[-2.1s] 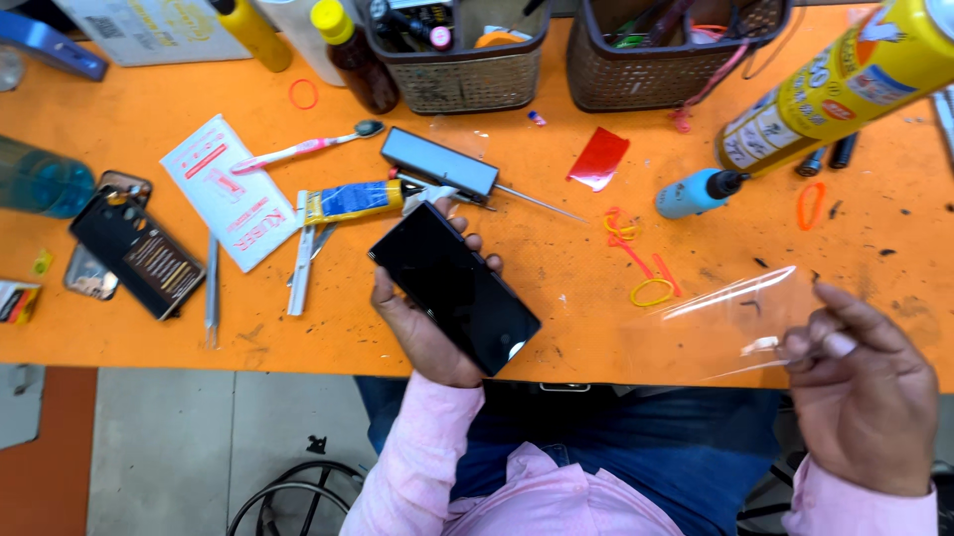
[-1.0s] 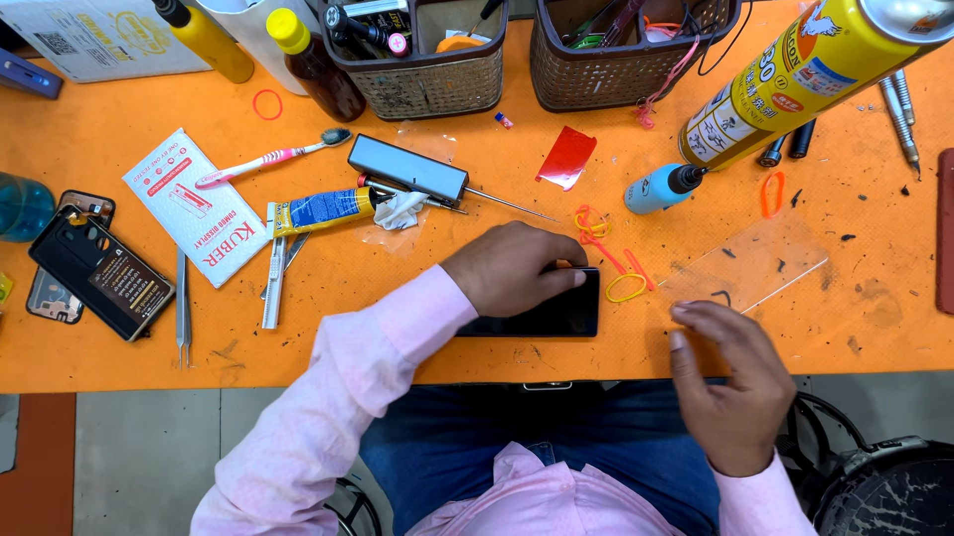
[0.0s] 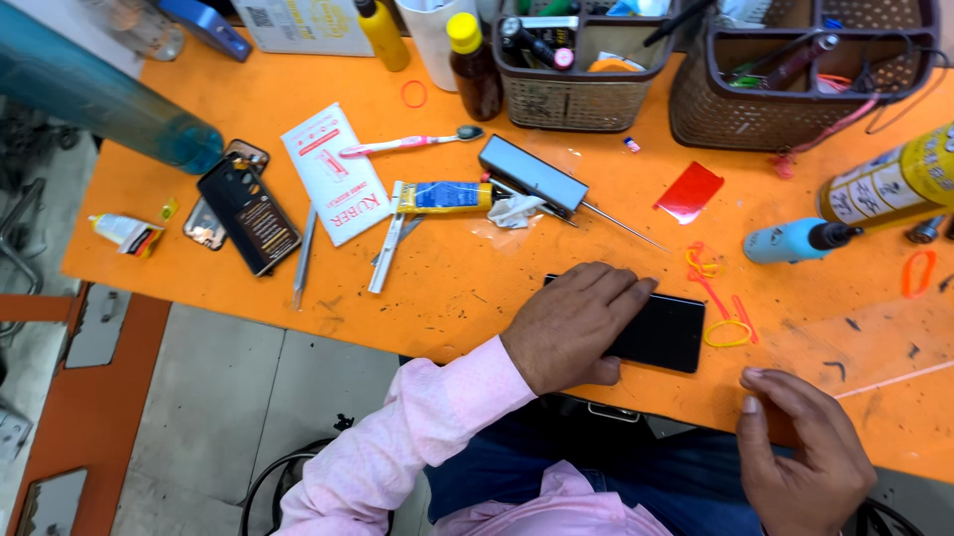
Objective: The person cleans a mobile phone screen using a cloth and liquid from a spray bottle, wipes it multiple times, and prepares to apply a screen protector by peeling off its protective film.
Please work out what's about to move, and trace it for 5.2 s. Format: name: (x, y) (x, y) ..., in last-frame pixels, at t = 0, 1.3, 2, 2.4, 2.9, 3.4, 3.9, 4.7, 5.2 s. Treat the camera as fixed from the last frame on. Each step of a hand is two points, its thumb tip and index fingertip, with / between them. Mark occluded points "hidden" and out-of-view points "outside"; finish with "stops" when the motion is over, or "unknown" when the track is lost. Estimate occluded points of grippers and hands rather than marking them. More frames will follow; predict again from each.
smartphone with black screen and maroon back: (634, 325) (611, 314) (643, 325) stops
small white cleaning cloth: (514, 211) (466, 238) (589, 429) (704, 429) outside outside hidden hidden (723, 267)
left hand: (611, 374)/(649, 280) (456, 253)/(444, 242) (566, 439)/(587, 420) (696, 441)/(706, 414) outside outside outside outside (707, 272)/(712, 253)
right hand: (752, 393)/(759, 382) (621, 361)/(637, 274) (627, 450)/(633, 407) (701, 437)/(703, 420) outside outside outside outside (859, 342)/(936, 313)

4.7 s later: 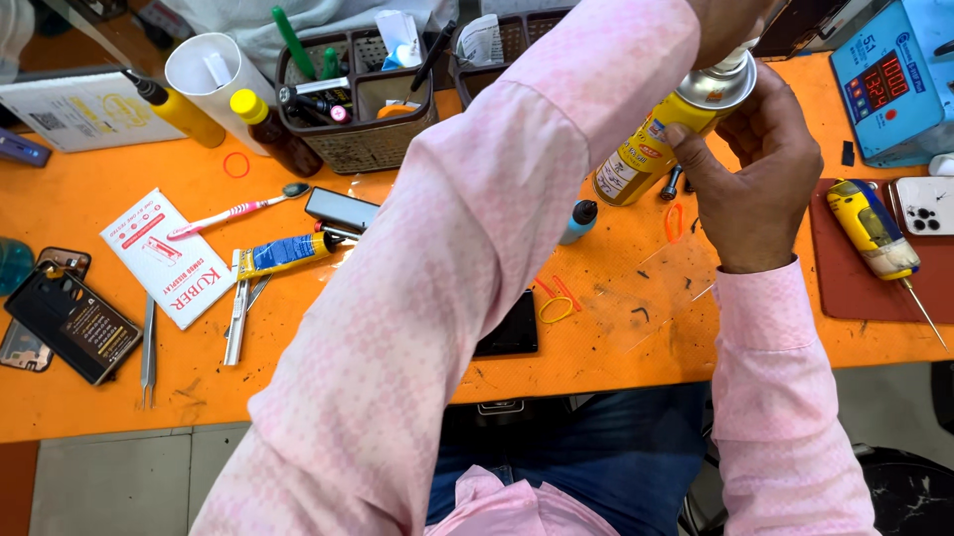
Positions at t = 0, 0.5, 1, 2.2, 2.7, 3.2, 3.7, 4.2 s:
smartphone with black screen and maroon back: (504, 325) (504, 325) (470, 316) stops
small white cleaning cloth: hidden (521, 257) (492, 298) (517, 318) (494, 342) (391, 352) (421, 302) (427, 288)
left hand: (685, 76)/(672, 69) (511, 264)/(510, 248) (491, 338)/(496, 304) (512, 353)/(520, 321) (495, 382)/(501, 349) (383, 383)/(391, 354) (411, 326)/(417, 299) (425, 319)/(424, 285)
right hand: (671, 129)/(718, 76) (642, 288)/(674, 253) (535, 362)/(544, 274) (540, 361)/(539, 277) (546, 360)/(537, 277) (541, 366)/(540, 276) stops

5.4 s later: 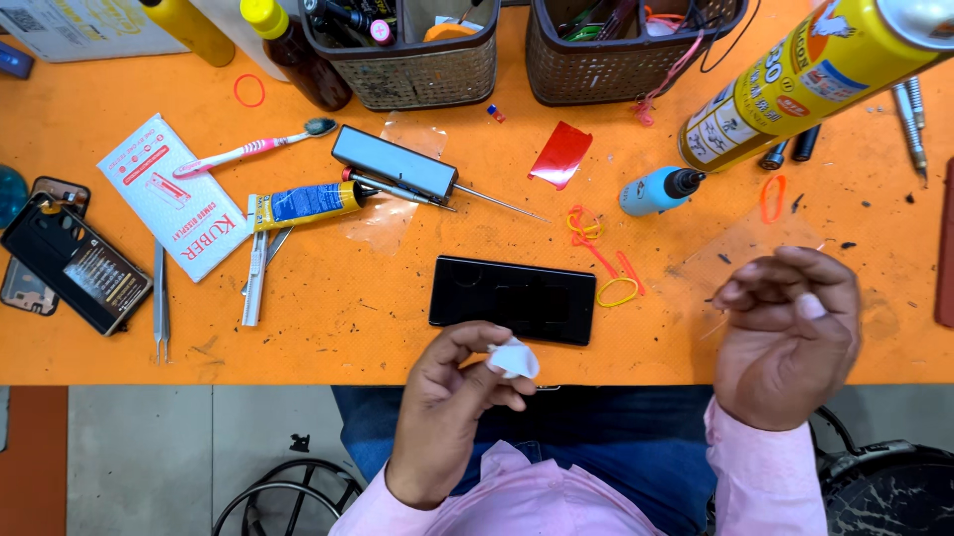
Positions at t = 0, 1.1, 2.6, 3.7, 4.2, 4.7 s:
small white cleaning cloth: (513, 359) (433, 309) (481, 327) (456, 274) (461, 260) (668, 368)
left hand: (495, 364)/(503, 340) (432, 334)/(434, 308) (485, 353)/(487, 331) (453, 290)/(452, 272) (467, 272)/(464, 263) (648, 381)/(661, 360)
right hand: (806, 304)/(786, 275) (570, 355)/(595, 262) (609, 332)/(612, 259) (689, 325)/(688, 277) (689, 327)/(691, 281) (734, 340)/(728, 305)

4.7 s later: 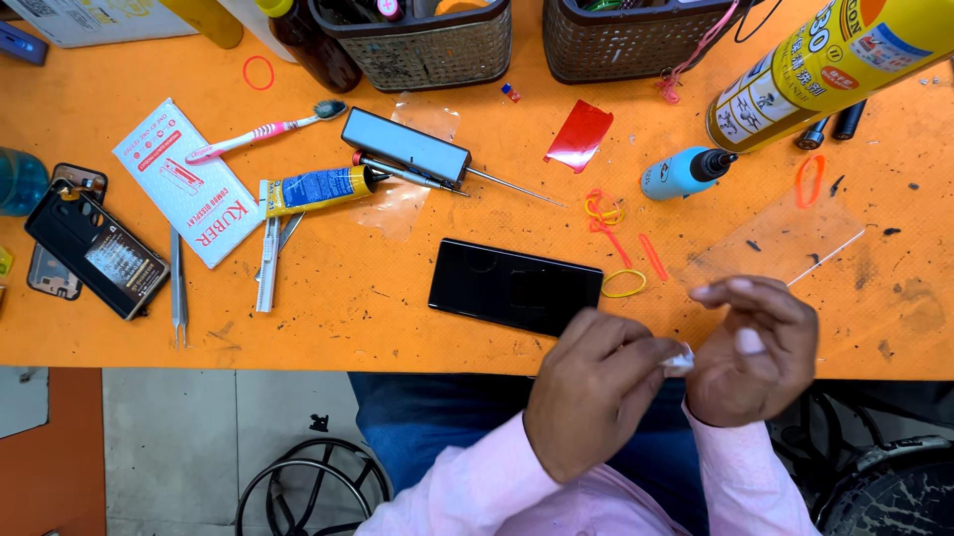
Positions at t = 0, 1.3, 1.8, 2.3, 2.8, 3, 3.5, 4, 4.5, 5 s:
smartphone with black screen and maroon back: (516, 289) (518, 289) (512, 241) (515, 226) (519, 222) (517, 222) (517, 227) (502, 284) (503, 295) (502, 294)
small white cleaning cloth: (678, 359) (417, 311) (415, 221) (417, 198) (420, 199) (421, 199) (416, 202) (402, 270) (412, 296) (431, 292)
left hand: (657, 372)/(671, 351) (418, 321)/(405, 308) (408, 229)/(403, 214) (415, 204)/(414, 189) (419, 202)/(418, 186) (418, 203)/(415, 187) (413, 206)/(409, 191) (401, 275)/(393, 256) (409, 304)/(399, 285) (431, 313)/(428, 288)
right hand: (748, 329)/(743, 293) (583, 347)/(592, 273) (595, 262)/(589, 229) (612, 237)/(605, 197) (609, 241)/(615, 188) (592, 254)/(611, 186) (590, 257)/(612, 197) (581, 325)/(583, 297) (566, 353)/(564, 321) (586, 357)/(611, 283)

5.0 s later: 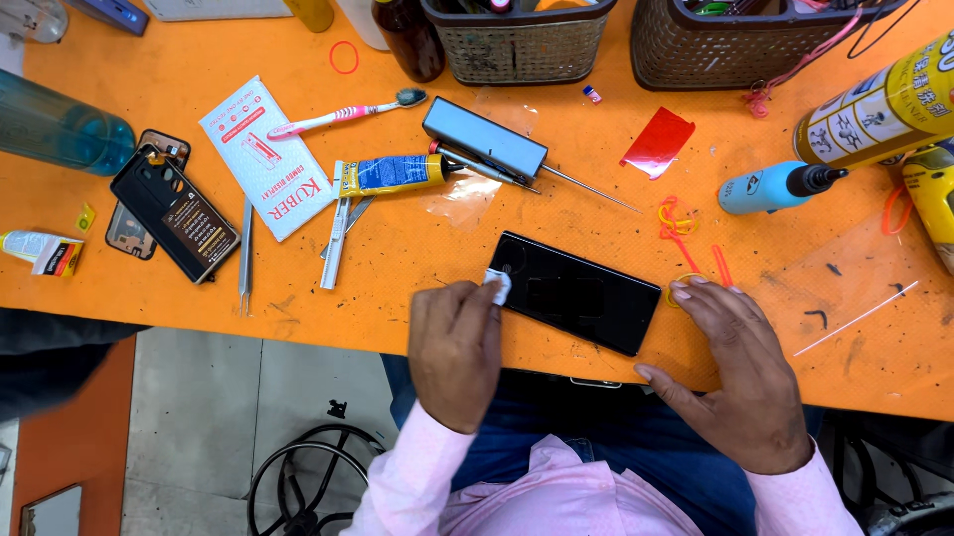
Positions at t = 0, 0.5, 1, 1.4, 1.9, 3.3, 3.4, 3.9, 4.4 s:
smartphone with black screen and maroon back: (574, 292) (574, 292) (576, 295) (598, 264) (598, 264) (579, 255) (573, 252) (585, 260) (576, 270)
small white cleaning cloth: (496, 284) (547, 312) (509, 234) (673, 287) (730, 438) (561, 264) (636, 306) (587, 260) (550, 251)
left hand: (493, 305)/(495, 280) (532, 333)/(533, 312) (510, 244)/(506, 233) (671, 312)/(673, 297) (713, 450)/(730, 428) (568, 306)/(571, 270) (620, 338)/(626, 302) (583, 302)/(589, 267) (554, 295)/(557, 259)
right hand: (648, 364)/(686, 290) (701, 357)/(725, 307) (633, 364)/(681, 285) (740, 356)/(757, 302) (819, 472)/(761, 389) (621, 350)/(665, 269) stops

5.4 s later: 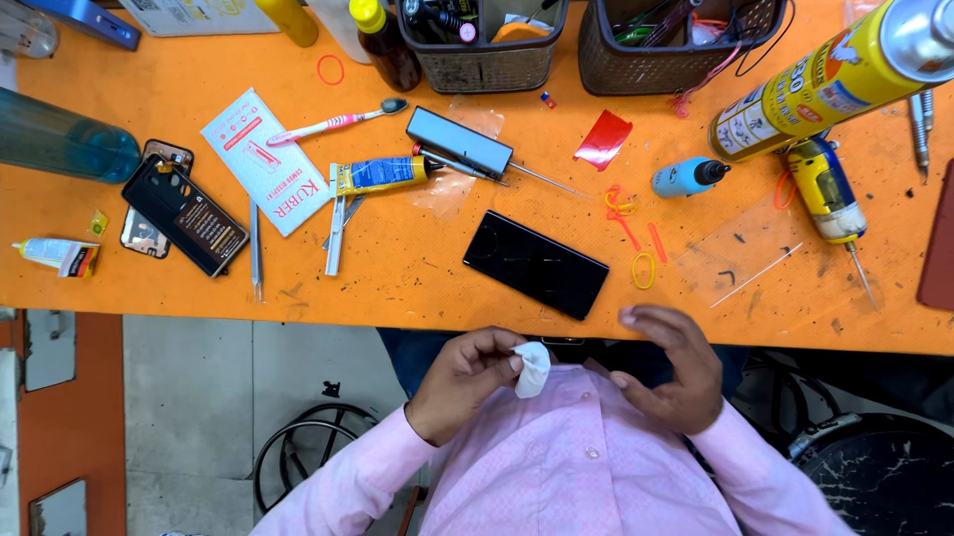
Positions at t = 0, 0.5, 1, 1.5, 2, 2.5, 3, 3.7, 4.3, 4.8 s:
small white cleaning cloth: (531, 368) (561, 339) (587, 345) (609, 356) (571, 340) (569, 335) (572, 337) (563, 329) (564, 334) (571, 337)
left hand: (521, 364)/(532, 350) (541, 338)/(542, 315) (565, 372)/(561, 316) (595, 370)/(586, 340) (544, 333)/(550, 325) (522, 337)/(529, 324) (547, 344)/(559, 320) (542, 338)/(541, 308) (535, 340)/(538, 319) (535, 346)/(537, 310)
right hand: (609, 368)/(629, 320) (586, 348)/(588, 321) (618, 325)/(603, 308) (607, 314)/(592, 296) (622, 317)/(579, 294) (601, 342)/(604, 282) (603, 333)/(591, 293) (600, 338)/(611, 294) (593, 351)/(601, 295) (604, 346)/(613, 330)

